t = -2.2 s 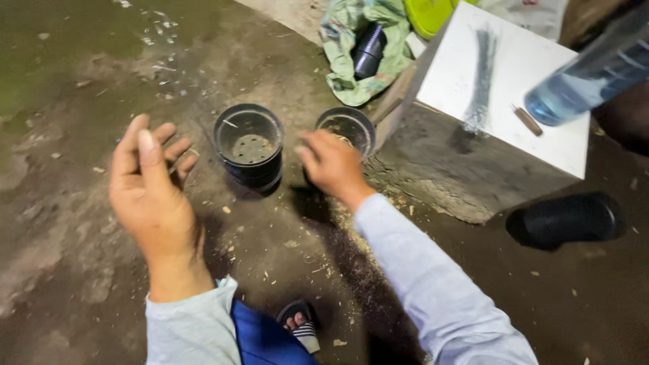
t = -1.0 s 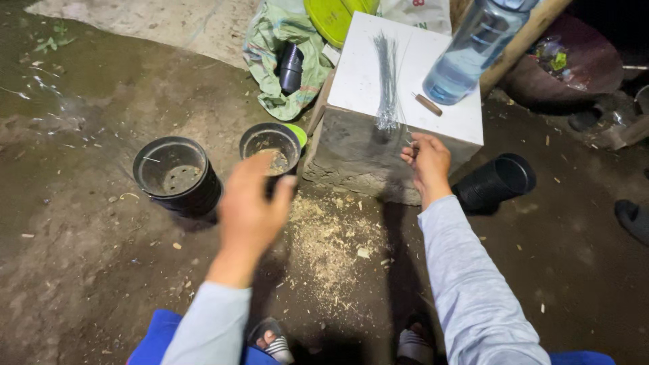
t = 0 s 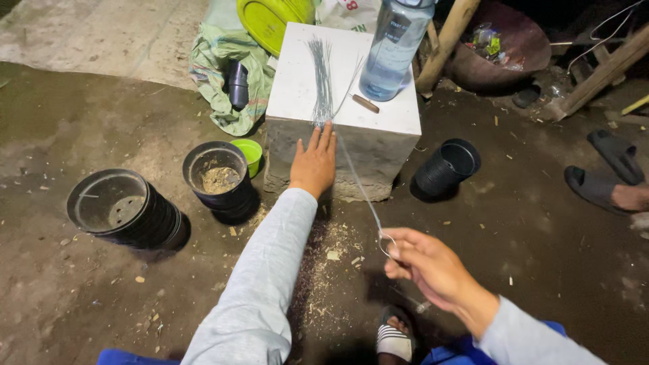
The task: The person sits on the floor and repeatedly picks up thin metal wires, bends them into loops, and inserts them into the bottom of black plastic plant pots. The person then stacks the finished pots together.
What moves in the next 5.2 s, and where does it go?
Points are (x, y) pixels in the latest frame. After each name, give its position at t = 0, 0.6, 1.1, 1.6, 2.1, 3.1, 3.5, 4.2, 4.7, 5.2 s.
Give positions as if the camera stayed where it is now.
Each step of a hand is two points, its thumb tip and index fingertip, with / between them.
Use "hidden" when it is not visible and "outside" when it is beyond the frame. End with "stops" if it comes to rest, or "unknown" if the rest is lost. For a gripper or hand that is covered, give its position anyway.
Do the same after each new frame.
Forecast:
thin wire pot hanger with hook: (359, 185) (339, 203) (283, 238) (279, 258) (291, 239) (272, 294) (327, 272) (344, 245) (305, 258) (334, 239)
left hand: (333, 146)/(339, 116) (349, 241)/(356, 237) (269, 217)/(277, 210) (253, 210)/(261, 201) (290, 221)/(296, 217) (337, 275)/(339, 268) (342, 263)/(345, 250) (321, 259)/(325, 258) (307, 256)/(309, 248) (317, 257)/(309, 249)
right hand: (395, 251)/(381, 236) (356, 267)/(346, 269) (330, 306)/(327, 314) (317, 332)/(314, 341) (324, 300)/(321, 285) (349, 271)/(348, 264) (350, 252)/(357, 254) (390, 222)/(391, 213) (392, 232)/(397, 212) (359, 255)/(354, 253)

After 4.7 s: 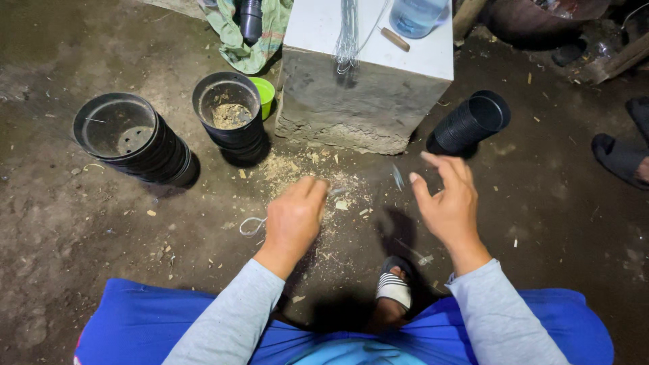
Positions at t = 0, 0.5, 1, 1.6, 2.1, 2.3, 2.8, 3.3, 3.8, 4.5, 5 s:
thin wire pot hanger with hook: (319, 198) (348, 184) (339, 197) (345, 197) (345, 205) (342, 217) (341, 217) (325, 215) (366, 180) (373, 154) (373, 150)
black plastic plant pot: (227, 104) (227, 104) (227, 104) (227, 104) (227, 104) (227, 104) (227, 104) (227, 104) (227, 104) (223, 100) (210, 89)
left hand: (322, 195)/(325, 188) (333, 196)/(325, 187) (320, 185)/(322, 171) (317, 180)/(322, 176) (315, 179)/(320, 172) (320, 182)/(326, 177) (324, 189)/(324, 182) (293, 164)/(297, 153) (249, 128)/(239, 111) (230, 113)/(236, 110) (224, 98)/(223, 95)
right hand: (413, 178)/(421, 158) (373, 201)/(367, 199) (364, 215)/(358, 215) (376, 220)/(370, 221) (368, 238)/(365, 238) (357, 241)/(358, 235) (358, 242)/(349, 235) (355, 267)/(355, 270) (358, 262)/(358, 257) (366, 238)/(358, 233) (365, 235)/(357, 230)

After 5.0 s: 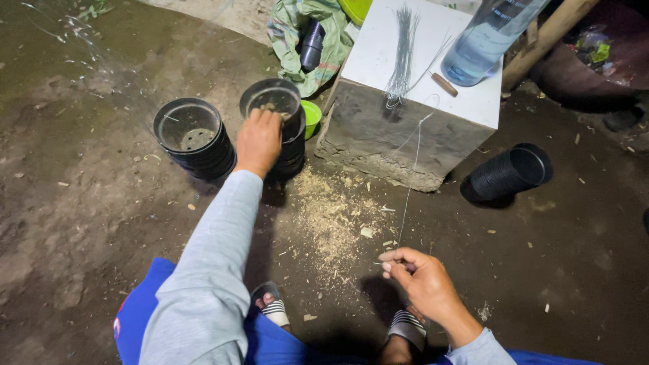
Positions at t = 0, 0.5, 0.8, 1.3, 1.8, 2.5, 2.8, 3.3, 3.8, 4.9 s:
thin wire pot hanger with hook: (410, 185) (453, 186) (427, 154) (452, 158) (397, 166) (340, 167) (302, 176) (348, 188) (388, 175) (381, 183)
black plastic plant pot: (272, 108) (322, 163) (345, 219) (343, 228) (367, 255) (353, 243) (350, 250) (359, 246) (361, 257) (358, 259)
left hand: (283, 117)/(283, 115) (298, 147)/(298, 142) (329, 206)/(330, 202) (327, 219)/(327, 210) (360, 246)/(364, 238) (368, 256)/(362, 240) (367, 255)/(367, 249) (370, 270)/(368, 262) (368, 269)/(368, 266) (372, 265)/(373, 265)
right hand: (389, 266)/(382, 260) (413, 244)/(410, 230) (422, 238)/(424, 221) (420, 238)/(422, 220) (381, 246)/(384, 231) (372, 255)/(374, 242) (372, 261)/(372, 254) (378, 268)/(380, 260) (378, 274)/(383, 262) (379, 272)/(379, 272)

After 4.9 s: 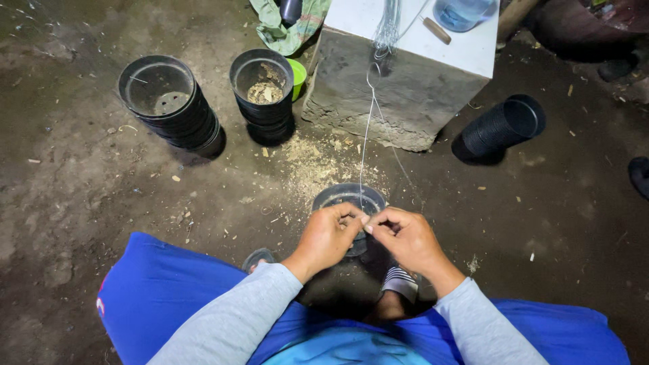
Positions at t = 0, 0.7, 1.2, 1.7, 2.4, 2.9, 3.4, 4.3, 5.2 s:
thin wire pot hanger with hook: (370, 137) (367, 142) (344, 131) (362, 132) (371, 118) (363, 106) (368, 121) (344, 132) (328, 142)
black plastic plant pot: (349, 215) (346, 213) (350, 211) (351, 205) (351, 203) (344, 223) (362, 237) (365, 224) (363, 222)
left hand: (363, 221)/(365, 221) (363, 219)/(363, 216) (361, 216)/(360, 217) (359, 214)/(360, 211) (350, 205)/(349, 204) (316, 163)/(323, 168) (326, 180)/(339, 179) (358, 209)/(364, 204) (359, 209)/(365, 202)
right hand: (370, 228)/(370, 228) (361, 225)/(371, 222) (366, 233)/(367, 225) (364, 233)/(369, 221) (418, 190)/(418, 183) (408, 186)/(405, 182) (407, 185)/(408, 185) (398, 189)/(398, 181) (379, 210)/(377, 204)

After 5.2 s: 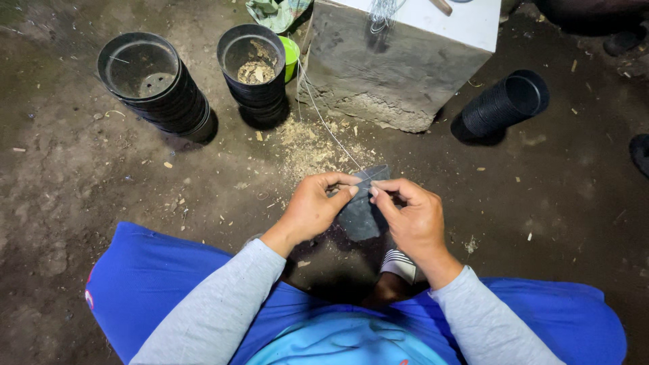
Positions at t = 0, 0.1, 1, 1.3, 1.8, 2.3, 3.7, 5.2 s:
thin wire pot hanger with hook: (322, 122) (321, 121) (290, 128) (288, 132) (288, 132) (305, 116) (368, 121) (329, 109)
black plastic plant pot: (360, 205) (358, 202) (352, 197) (350, 197) (348, 197) (348, 194) (353, 196) (338, 206)
left hand: (356, 191)/(362, 184) (355, 192)/(360, 183) (355, 195)/(356, 187) (355, 196)/(356, 188) (356, 198)/(355, 188) (357, 193)/(356, 184) (356, 216)/(355, 209) (351, 199)/(351, 198)
right hand: (376, 192)/(374, 186) (374, 193)/(373, 186) (372, 192)/(373, 187) (371, 193)/(372, 186) (369, 196)/(371, 189) (373, 192)/(374, 186) (365, 217)/(369, 213) (364, 212)/(365, 211)

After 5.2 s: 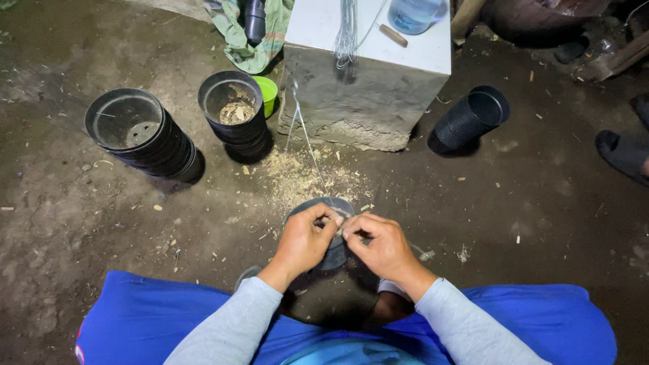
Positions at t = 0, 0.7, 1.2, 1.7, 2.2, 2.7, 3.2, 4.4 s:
thin wire pot hanger with hook: (306, 142) (316, 155) (315, 150) (288, 168) (286, 176) (243, 162) (1, 94) (31, 65)
black plastic plant pot: (324, 232) (326, 245) (343, 249) (328, 229) (317, 218) (257, 223) (97, 87) (106, 113)
left hand: (336, 224)/(336, 223) (348, 232)/(346, 230) (347, 232)/(346, 231) (274, 157)/(267, 133) (275, 161)/(285, 152) (221, 147)/(239, 137) outside (29, 110)/(22, 98)
right hand: (349, 235)/(350, 234) (342, 238)/(352, 232) (348, 244)/(352, 243) (344, 251)/(348, 247) (331, 246)/(334, 240) (301, 239)/(289, 229) (158, 122)/(145, 112) (251, 139)/(250, 134)

